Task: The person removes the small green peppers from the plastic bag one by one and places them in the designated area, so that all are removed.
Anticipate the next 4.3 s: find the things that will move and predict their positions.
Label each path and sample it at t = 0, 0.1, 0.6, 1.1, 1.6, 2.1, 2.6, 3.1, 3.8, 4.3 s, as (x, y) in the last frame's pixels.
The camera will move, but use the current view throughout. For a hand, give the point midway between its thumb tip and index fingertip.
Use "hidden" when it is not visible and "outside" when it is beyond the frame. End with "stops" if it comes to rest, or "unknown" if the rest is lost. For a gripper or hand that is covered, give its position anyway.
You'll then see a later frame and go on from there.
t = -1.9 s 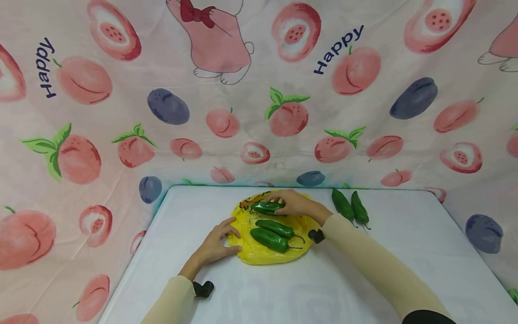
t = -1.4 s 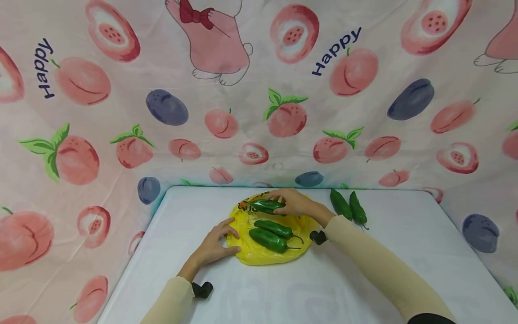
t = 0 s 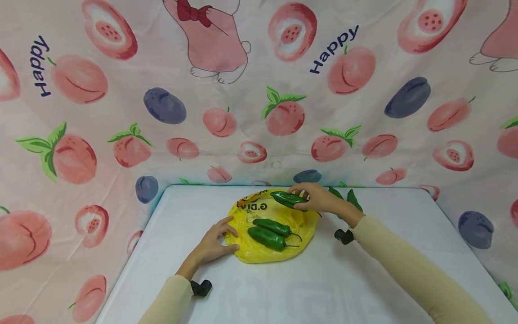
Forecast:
green pepper: (288, 200) (292, 200) (313, 196) (335, 196) (361, 198) (371, 200) (372, 200) (371, 202) (367, 205) (366, 205)
right hand: (292, 201) (295, 201) (317, 198) (341, 198) (366, 200) (374, 201) (375, 201) (373, 202) (369, 204) (369, 204)

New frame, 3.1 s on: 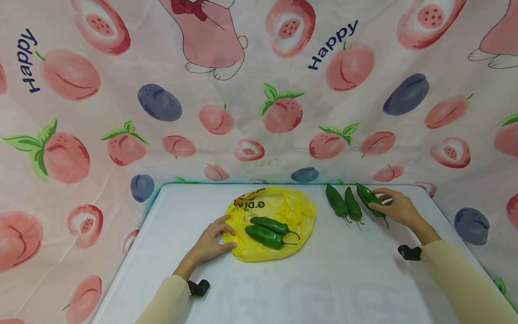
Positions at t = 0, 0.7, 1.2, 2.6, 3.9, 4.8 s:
right hand: (370, 199) (367, 202) (366, 201) (369, 205) (365, 186) (330, 183)

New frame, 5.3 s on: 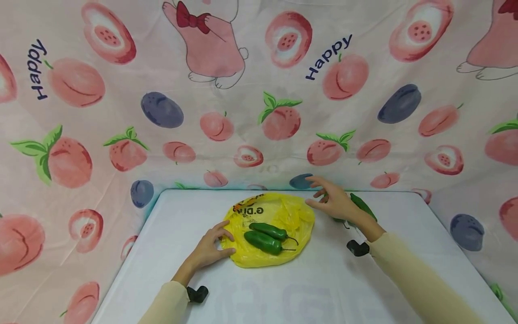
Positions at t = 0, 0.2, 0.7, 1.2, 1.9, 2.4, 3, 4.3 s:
green pepper: (269, 230) (269, 230) (269, 230) (269, 230) (269, 230) (265, 228) (265, 228) (269, 220)
right hand: (307, 191) (300, 195) (280, 204) (267, 215) (265, 224) (265, 227) (265, 229) (267, 219)

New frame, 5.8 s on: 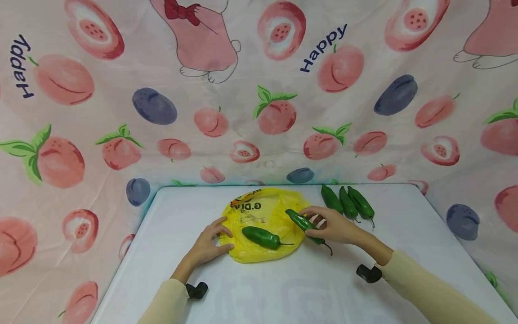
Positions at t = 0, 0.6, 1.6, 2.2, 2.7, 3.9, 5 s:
green pepper: (305, 226) (325, 235) (345, 239) stops
right hand: (303, 225) (322, 232) (341, 234) (344, 235) (342, 235) (344, 236) (329, 220)

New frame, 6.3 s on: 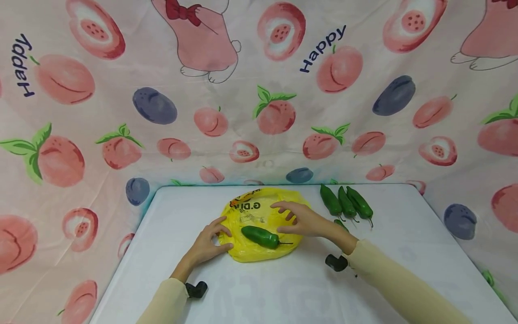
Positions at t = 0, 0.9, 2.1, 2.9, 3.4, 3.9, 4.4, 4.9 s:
plump green pepper: (261, 237) (261, 237) (260, 236) (259, 231) (269, 229) (284, 227) (309, 227) (334, 226)
right hand: (275, 219) (259, 227) (257, 236) (257, 232) (267, 230) (283, 229) (307, 226) (332, 226)

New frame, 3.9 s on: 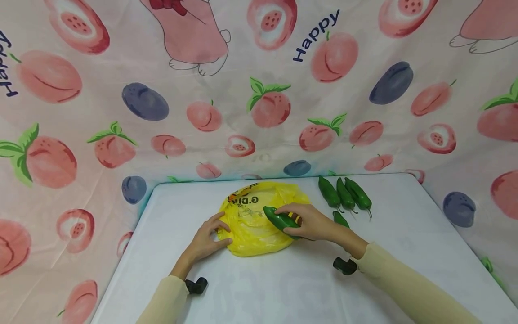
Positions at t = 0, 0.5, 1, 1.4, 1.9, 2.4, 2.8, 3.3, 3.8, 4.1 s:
plump green pepper: (282, 221) (307, 221) (332, 219) (350, 225) (364, 227) (364, 228) (362, 231) stops
right hand: (280, 223) (305, 220) (330, 219) (348, 221) (362, 223) (363, 223) (360, 225) stops

